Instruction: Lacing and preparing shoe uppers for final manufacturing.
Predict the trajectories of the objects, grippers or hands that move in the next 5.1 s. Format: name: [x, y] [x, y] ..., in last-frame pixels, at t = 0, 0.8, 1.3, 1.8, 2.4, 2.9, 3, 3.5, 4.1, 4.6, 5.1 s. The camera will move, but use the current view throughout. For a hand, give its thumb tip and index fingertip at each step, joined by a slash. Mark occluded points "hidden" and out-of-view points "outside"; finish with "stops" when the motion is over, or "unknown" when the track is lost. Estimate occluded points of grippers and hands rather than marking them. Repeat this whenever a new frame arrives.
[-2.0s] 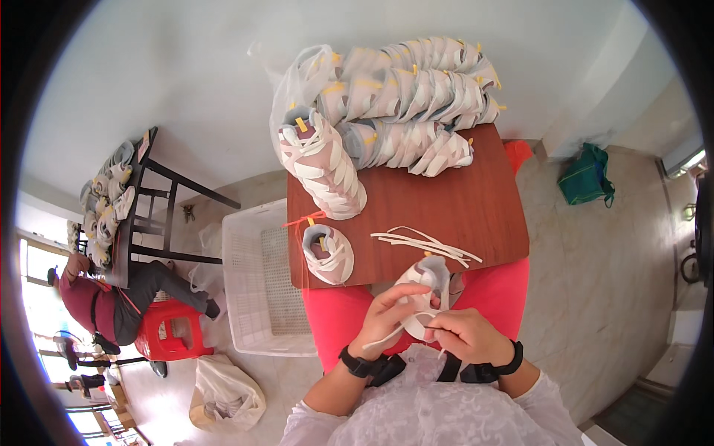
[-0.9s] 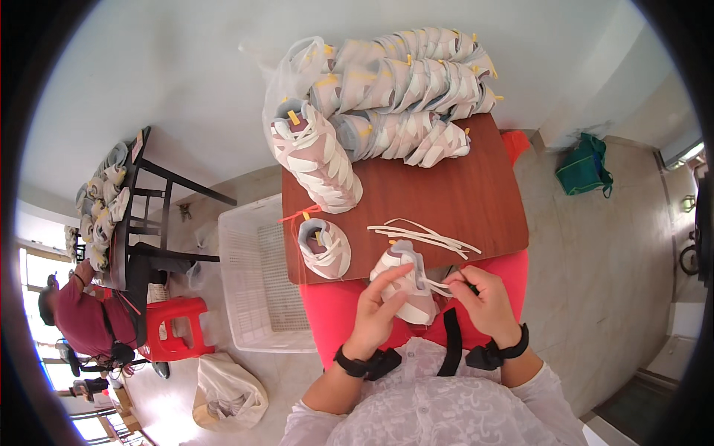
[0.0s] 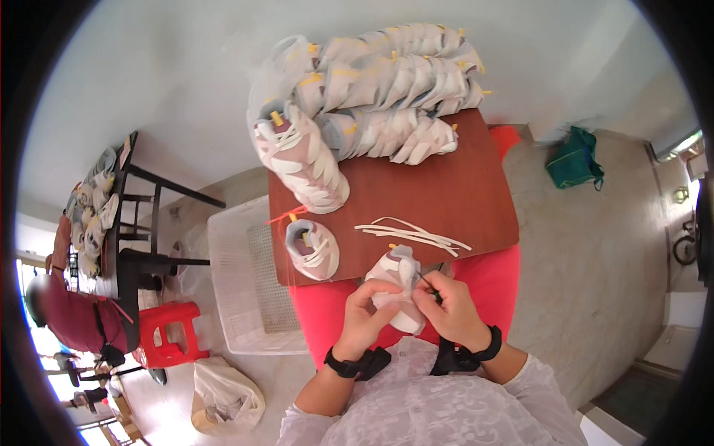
white and pink shoe upper: [397, 288] [401, 291] [400, 289] [401, 285] [413, 288] [415, 288] [415, 288] [413, 286] [407, 285] [402, 285] [402, 284]
green-handled lacing awl: [432, 290] [427, 296] [430, 311] [430, 292] [438, 294] [452, 290] [448, 292] [446, 292] hidden hidden hidden
flat white shoelace: [406, 293] [407, 296] [406, 300] [407, 293] [416, 296] [422, 295] [420, 295] [418, 293] [423, 290] [417, 290] [422, 282]
left hand: [398, 304]/[397, 291] [403, 296]/[398, 293] [395, 288]/[391, 286] [404, 300]/[399, 292] [414, 302]/[402, 272] [414, 302]/[411, 272] [414, 301]/[410, 271] [416, 303]/[415, 274] [404, 293]/[399, 262] [402, 294]/[395, 265] [402, 296]/[399, 270]
right hand: [415, 295]/[418, 292] [414, 299]/[417, 297] [409, 304]/[414, 301] [414, 296]/[421, 294] [420, 301]/[422, 300] [432, 294]/[430, 295] [428, 298]/[427, 297] [425, 299]/[427, 296] [434, 301]/[432, 294] [427, 303]/[427, 298] [427, 303]/[433, 306]

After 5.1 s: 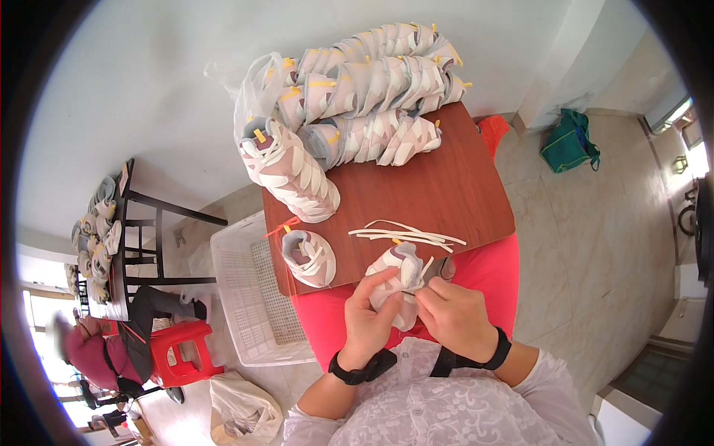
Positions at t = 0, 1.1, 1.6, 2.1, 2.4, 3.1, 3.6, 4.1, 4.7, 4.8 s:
white and pink shoe upper: [397, 284] [386, 279] [385, 279] [389, 275] [385, 273] [379, 273] [389, 275] [385, 274] stops
flat white shoelace: [416, 281] hidden hidden [397, 284] [391, 282] hidden hidden [389, 278] hidden hidden
left hand: [399, 296]/[394, 270] [388, 288]/[395, 273] [385, 287]/[393, 273] [389, 282]/[385, 258] [390, 285]/[387, 260] [386, 283]/[397, 268] [392, 286]/[401, 270] [385, 275]/[382, 257] [386, 276]/[387, 260] [380, 272]/[380, 257]
right hand: [423, 301]/[429, 304] [406, 298]/[408, 295] [403, 293]/[406, 292] [410, 284]/[415, 283] [411, 298]/[411, 298] [404, 288]/[402, 282] [405, 287]/[403, 280] [408, 282]/[412, 283] [397, 282]/[395, 278] [398, 282]/[398, 278]

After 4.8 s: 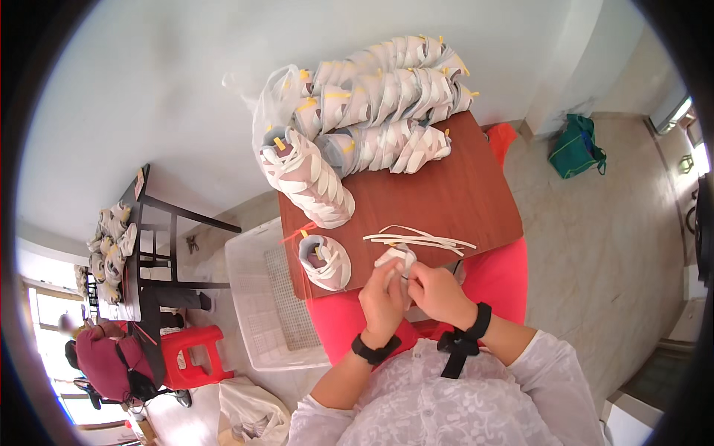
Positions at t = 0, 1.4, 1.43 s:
white and pink shoe upper: [397, 273] [412, 289] [412, 289]
left hand: [392, 275]/[393, 260] [403, 293]/[402, 272] [402, 293]/[401, 272]
right hand: [410, 284]/[410, 281] [430, 274]/[434, 268] [431, 273]/[435, 268]

